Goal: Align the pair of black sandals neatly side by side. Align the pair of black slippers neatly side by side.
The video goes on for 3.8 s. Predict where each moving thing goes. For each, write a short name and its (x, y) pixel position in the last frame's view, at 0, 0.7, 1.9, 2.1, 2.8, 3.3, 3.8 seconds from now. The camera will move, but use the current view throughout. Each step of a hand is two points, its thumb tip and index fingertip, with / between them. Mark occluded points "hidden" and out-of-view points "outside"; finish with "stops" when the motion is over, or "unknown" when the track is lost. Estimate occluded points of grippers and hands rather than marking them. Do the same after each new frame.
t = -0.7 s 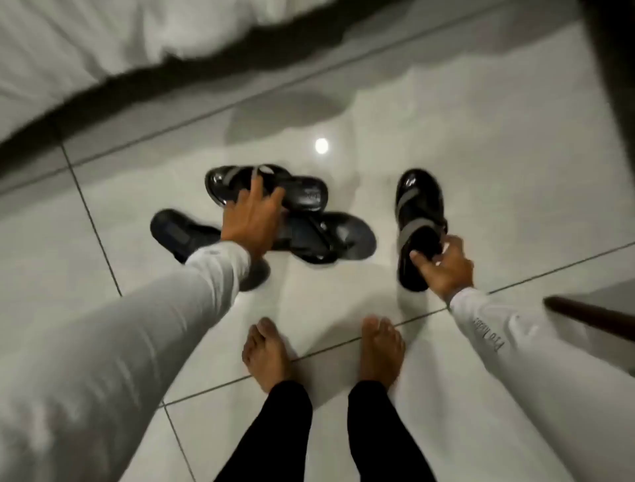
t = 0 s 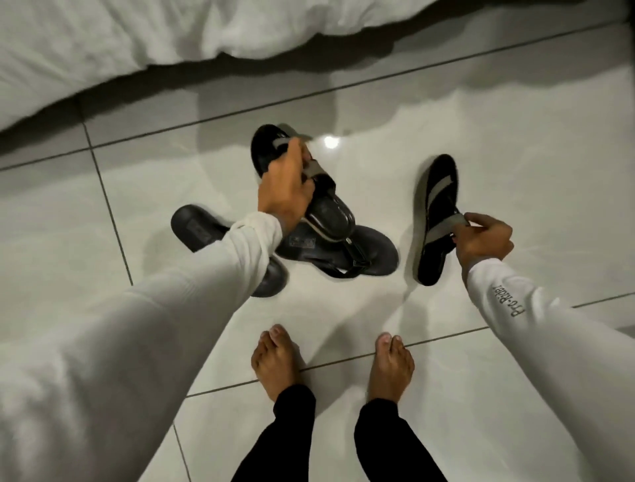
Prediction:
black sandal with grey straps: (438, 219) (534, 193) (521, 189) (424, 203) (427, 183) (477, 144) (471, 148)
black sandal with grey straps: (302, 182) (449, 182) (504, 216) (504, 216) (487, 188) (541, 114) (583, 99)
left hand: (307, 181)/(304, 157) (432, 181)/(403, 178) (419, 234)/(382, 198) (393, 225)/(360, 185) (455, 193)/(426, 151) (510, 151)/(472, 115) (496, 182)/(441, 148)
right hand: (460, 226)/(459, 214) (562, 202)/(549, 202) (554, 205)/(575, 202) (476, 213)/(468, 184) (482, 200)/(487, 157) (549, 133)/(530, 92) (546, 156)/(549, 105)

